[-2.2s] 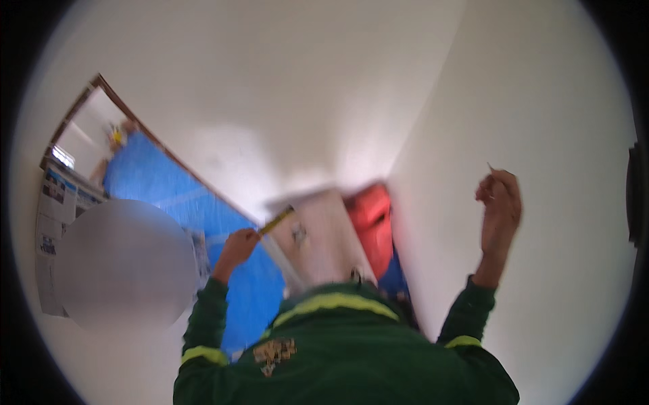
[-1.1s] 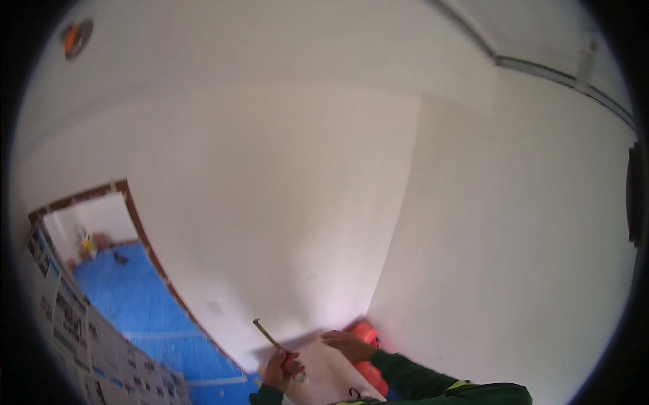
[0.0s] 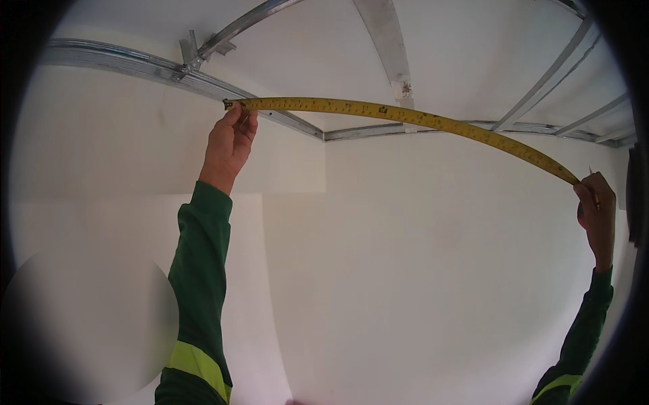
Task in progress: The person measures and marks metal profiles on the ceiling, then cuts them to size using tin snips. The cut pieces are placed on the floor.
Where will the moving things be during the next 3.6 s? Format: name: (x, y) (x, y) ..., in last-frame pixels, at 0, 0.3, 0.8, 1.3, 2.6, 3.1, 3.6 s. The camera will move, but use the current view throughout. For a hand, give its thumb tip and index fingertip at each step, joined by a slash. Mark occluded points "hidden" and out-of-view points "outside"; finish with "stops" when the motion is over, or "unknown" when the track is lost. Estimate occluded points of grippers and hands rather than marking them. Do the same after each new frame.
red tape measure with yellow blade: (583, 211) (573, 190) (471, 274) outside hidden hidden outside
orange pencil: (591, 172) (581, 169) (497, 223) hidden hidden outside outside
left hand: (234, 103)/(242, 103) (236, 97)/(245, 98) (296, 198)/(308, 200) outside unknown
right hand: (581, 185)/(583, 197) (568, 164)/(572, 175) (493, 236)/(500, 245) outside outside outside outside

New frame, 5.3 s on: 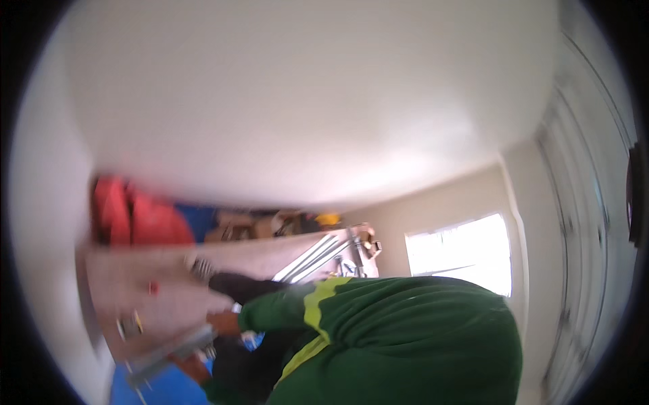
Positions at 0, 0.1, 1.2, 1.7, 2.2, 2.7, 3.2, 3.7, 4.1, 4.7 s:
orange pencil: hidden hidden hidden hidden hidden hidden hidden (416, 83) (394, 152) hidden
long silver metal profile: (238, 309) (286, 280) (222, 316) (210, 291) (231, 248) (257, 221) (329, 146) (424, 90) (413, 124) (453, 197)
left hand: (167, 335)/(175, 320) (161, 313)/(169, 304) (162, 327)/(166, 332) (164, 296)/(149, 289) (171, 244)/(159, 237) (229, 234)/(214, 192) (316, 142)/(296, 110) (421, 94)/(407, 62) (467, 108)/(452, 75) (305, 195)/(293, 174)
right hand: (222, 332)/(212, 322) (214, 324)/(203, 311) unknown

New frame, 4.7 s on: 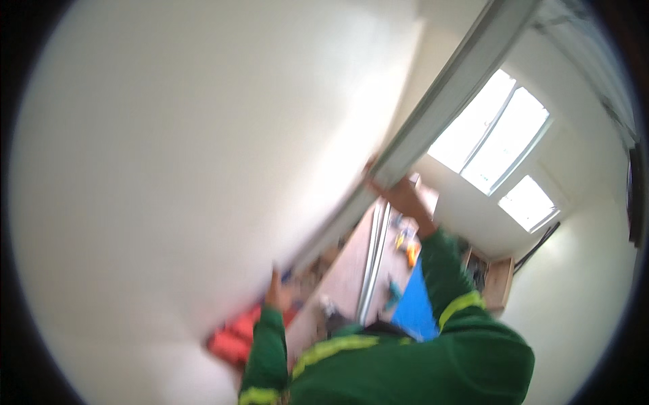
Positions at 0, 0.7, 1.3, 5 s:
long silver metal profile: (390, 167) (327, 209) (375, 42) hidden
left hand: (293, 278)/(278, 263) (185, 315)/(196, 313) unknown
right hand: (364, 179)/(366, 161) (445, 105)/(428, 95) (461, 47)/(431, 45) unknown

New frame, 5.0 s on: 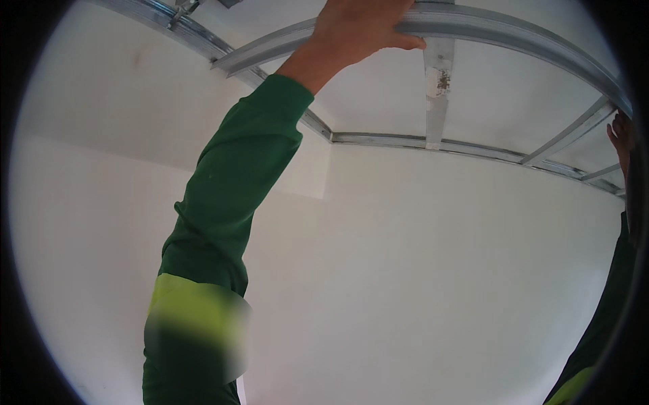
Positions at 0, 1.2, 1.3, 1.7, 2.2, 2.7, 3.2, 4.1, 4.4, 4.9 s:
orange pencil: hidden hidden (572, 151) (550, 66) (472, 2) (458, 5) (458, 6) (473, 59) (434, 127) (414, 35)
long silver metal profile: (487, 28) (518, 40) (518, 41) (501, 36) (500, 35) (497, 37) (498, 37) (499, 39) (462, 34) (370, 16)
left hand: (421, 40)/(402, 3) (412, 35)/(391, 13) (414, 34)/(395, 13) (417, 33)/(401, 19) (417, 32)/(400, 20) (419, 32)/(403, 19) (420, 32)/(402, 20) (424, 34)/(403, 23) (421, 34)/(392, 28) (408, 24)/outside

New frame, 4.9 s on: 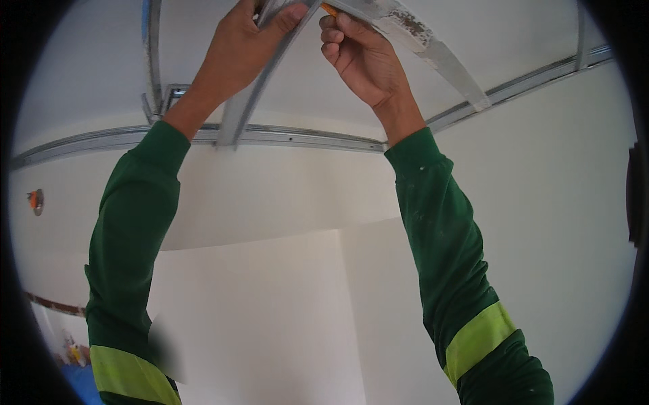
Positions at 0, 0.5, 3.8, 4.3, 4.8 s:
orange pencil: (331, 10) hidden (249, 110) (266, 133) (466, 242)
long silver metal profile: (279, 30) (264, 47) hidden hidden hidden
left hand: (305, 9)/(274, 10) (306, 3)/(288, 1) unknown
right hand: (345, 13)/(327, 10) (322, 7)/(308, 6) (245, 116)/(246, 113) (273, 123)/(274, 122) (471, 252)/(451, 253)

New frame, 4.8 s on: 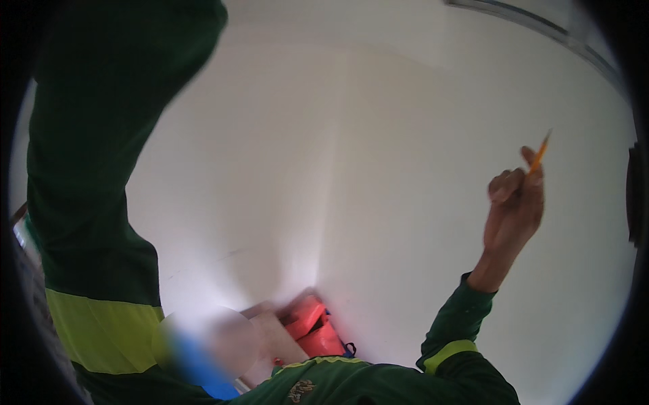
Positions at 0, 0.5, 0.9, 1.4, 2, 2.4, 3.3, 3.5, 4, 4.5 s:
orange pencil: (538, 156) (449, 347) (413, 383) outside outside outside outside outside outside hidden
long silver metal profile: hidden (489, 334) (433, 401) outside outside outside outside outside outside outside
left hand: (544, 59)/(570, 48) (462, 235)/(490, 242) (382, 302)/(396, 304) (379, 371)/(391, 366) outside outside (399, 401)/(409, 397) (392, 404)/(402, 401) outside outside
right hand: (539, 169)/(518, 153) (424, 320)/(416, 319) (410, 381)/(414, 377) outside outside outside outside outside outside outside

